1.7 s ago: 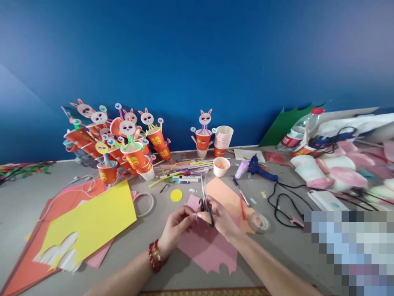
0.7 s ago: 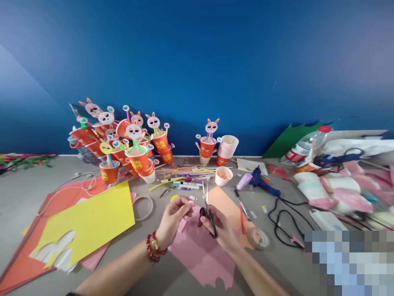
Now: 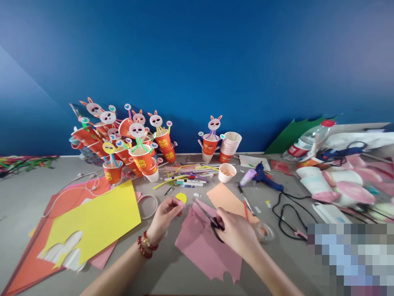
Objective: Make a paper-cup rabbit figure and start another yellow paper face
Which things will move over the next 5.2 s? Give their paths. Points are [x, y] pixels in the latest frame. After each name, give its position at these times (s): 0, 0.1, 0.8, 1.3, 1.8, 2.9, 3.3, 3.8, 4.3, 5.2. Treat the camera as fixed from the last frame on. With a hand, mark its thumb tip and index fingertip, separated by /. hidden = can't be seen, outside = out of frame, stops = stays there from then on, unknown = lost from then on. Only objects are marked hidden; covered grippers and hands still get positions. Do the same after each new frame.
black-handled scissors: [212, 220] [213, 222] [220, 232] stops
purple and white glue stick: [247, 178] [247, 178] [247, 178] [247, 178] [248, 177] [255, 185] [256, 195] [265, 202] [268, 201] [253, 212]
purple glue stick cap: [251, 173] [251, 173] [251, 173] [251, 173] [252, 173] [252, 180] [250, 191] [258, 197] [256, 196] [253, 195]
small round pink paper cutout: [182, 206] [182, 207] [195, 220] [199, 219] [201, 222] stops
left hand: [184, 204]/[181, 206] [185, 204]/[182, 207] [197, 222]/[193, 223] [203, 218]/[199, 224] [205, 219]/[199, 225] stops
right hand: [217, 225]/[219, 224] [222, 228]/[221, 224] [197, 218]/[200, 223] [201, 216]/[206, 223] [248, 177]/[252, 173] [252, 183]/[250, 187] [253, 193]/[255, 193] [270, 208]/[265, 200] [268, 202]/[267, 200] unknown

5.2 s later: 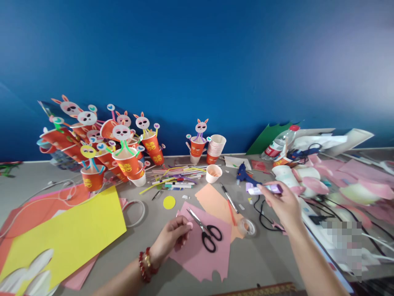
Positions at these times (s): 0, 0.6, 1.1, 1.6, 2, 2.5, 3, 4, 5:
purple and white glue stick: [237, 208] [227, 218] [206, 239] [205, 235] [203, 232] [203, 233] [203, 231] stops
left hand: [193, 222]/[188, 229] [194, 223]/[191, 231] [186, 224]/[192, 222] [182, 232]/[191, 221] [181, 243]/[193, 227] [181, 243]/[195, 228] [183, 244]/[197, 229] [183, 241]/[196, 228] [183, 241]/[196, 227]

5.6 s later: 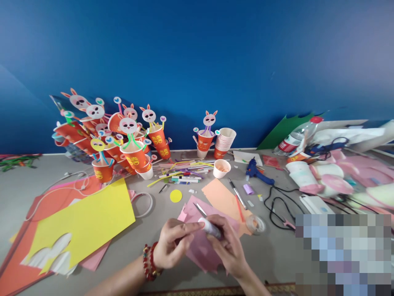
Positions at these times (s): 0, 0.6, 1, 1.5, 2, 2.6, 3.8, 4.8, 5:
purple and white glue stick: [211, 228] [210, 226] [210, 226] [209, 228] [208, 229] [212, 218] [186, 209] stops
small round pink paper cutout: [202, 224] [202, 221] [201, 223] [195, 225] [195, 226] [171, 199] [173, 194] stops
left hand: [191, 236]/[206, 227] [191, 232]/[204, 222] [190, 232]/[204, 226] [195, 223]/[191, 228] [195, 225]/[190, 228] [174, 197]/[170, 202] [172, 192]/[171, 195] stops
right hand: [210, 233]/[209, 221] [210, 232]/[209, 220] [210, 231]/[209, 219] [209, 232]/[208, 222] [208, 233]/[207, 223] [210, 220]/[209, 213] [186, 215]/[183, 207] stops

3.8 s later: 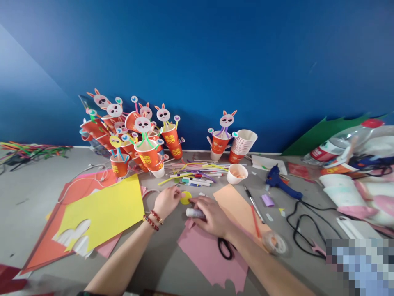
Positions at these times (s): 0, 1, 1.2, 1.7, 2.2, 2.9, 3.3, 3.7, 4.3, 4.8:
purple and white glue stick: [195, 213] [195, 213] [195, 213] [195, 213] [195, 214] [216, 210] [215, 220] [221, 223] [214, 227] [214, 229]
small round pink paper cutout: [183, 195] [184, 195] [183, 195] [183, 197] [182, 198] [189, 204] [202, 210] [205, 219] [210, 222] [210, 226]
left hand: [181, 193]/[180, 196] [183, 194]/[180, 196] [182, 194]/[180, 194] [177, 205]/[183, 196] [178, 207]/[183, 196] [190, 204]/[191, 193] [199, 218]/[197, 199] [200, 218]/[204, 222] [200, 226]/[212, 223] [192, 238]/[213, 228]
right hand: [195, 219]/[192, 210] [195, 218]/[192, 209] [195, 219]/[192, 209] [195, 219]/[191, 211] [196, 220]/[190, 210] [206, 210]/[210, 213] [203, 216]/[207, 220] [206, 219]/[209, 224] [202, 227]/[207, 231] [203, 229]/[208, 235]

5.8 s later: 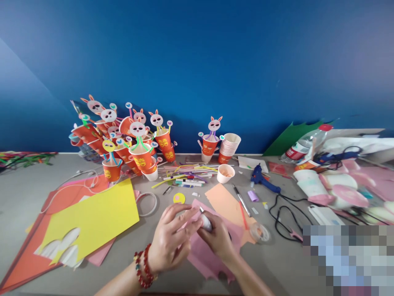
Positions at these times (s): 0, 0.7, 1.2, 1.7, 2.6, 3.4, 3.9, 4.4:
purple and white glue stick: [206, 224] [207, 223] [206, 224] [206, 223] [205, 223] [204, 220] [205, 219] [216, 238]
left hand: [185, 235]/[204, 222] [186, 232]/[206, 220] [186, 234]/[205, 220] [186, 236]/[205, 222] [185, 234]/[204, 221] [190, 221]/[197, 218] [191, 219]/[195, 221] [195, 221]/[192, 225]
right hand: [196, 224]/[201, 229] [195, 225]/[199, 228] [195, 225]/[199, 229] [194, 224]/[199, 229] [194, 224]/[198, 227] [193, 220]/[200, 226] [193, 219]/[200, 226] [207, 226]/[201, 225]

